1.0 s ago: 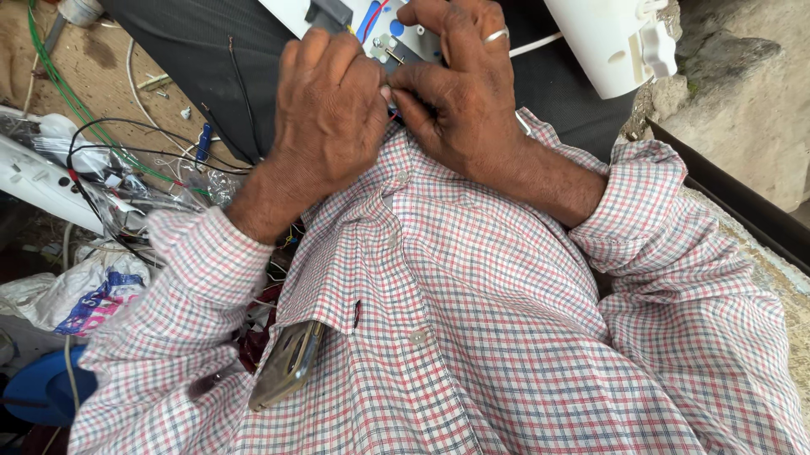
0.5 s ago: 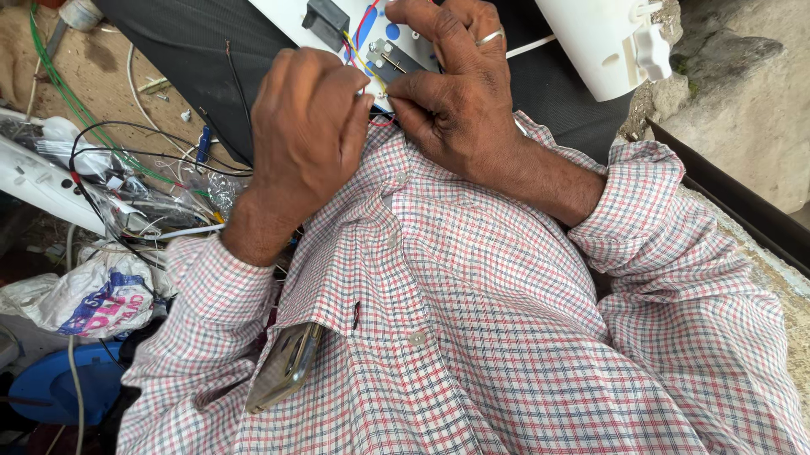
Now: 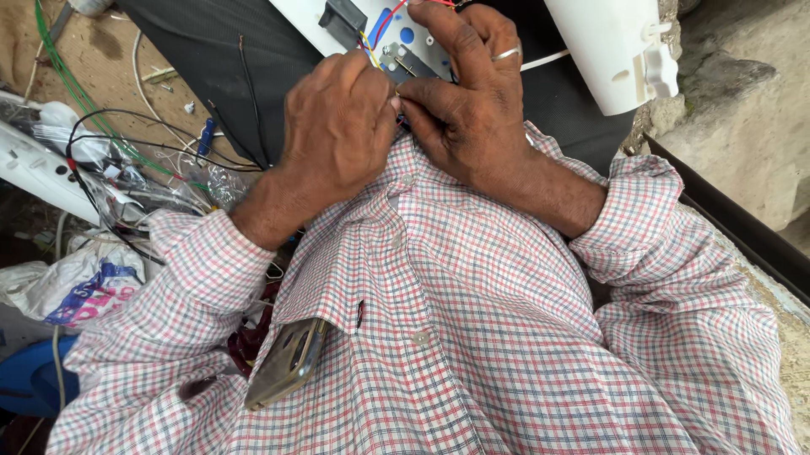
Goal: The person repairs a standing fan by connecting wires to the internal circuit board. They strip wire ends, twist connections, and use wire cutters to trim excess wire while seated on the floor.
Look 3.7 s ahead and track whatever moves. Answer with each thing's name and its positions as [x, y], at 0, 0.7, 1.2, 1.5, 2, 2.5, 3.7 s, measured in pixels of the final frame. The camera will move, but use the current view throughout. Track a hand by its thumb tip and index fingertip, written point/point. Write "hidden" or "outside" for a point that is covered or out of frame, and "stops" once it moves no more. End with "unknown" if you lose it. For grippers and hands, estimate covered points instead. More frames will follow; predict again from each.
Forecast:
white fan control panel housing: [380, 38] [385, 44] [384, 44] [382, 43] [383, 50] [388, 43] [378, 17]
thin yellow wire: [375, 62] [384, 70] [383, 73] [383, 68] [382, 77] [387, 80] hidden
left hand: [396, 95]/[383, 95] [396, 94]/[387, 89] [375, 97]/[375, 80] [406, 85]/[399, 77] [373, 87]/[367, 78] [401, 85]/[397, 79] [191, 123]/[142, 109]
right hand: [403, 109]/[404, 91] [408, 103]/[407, 94] [399, 101]/[405, 92] [392, 103]/[402, 87] [395, 109]/[401, 92] [412, 109]/[417, 91] [442, 80]/[428, 39]

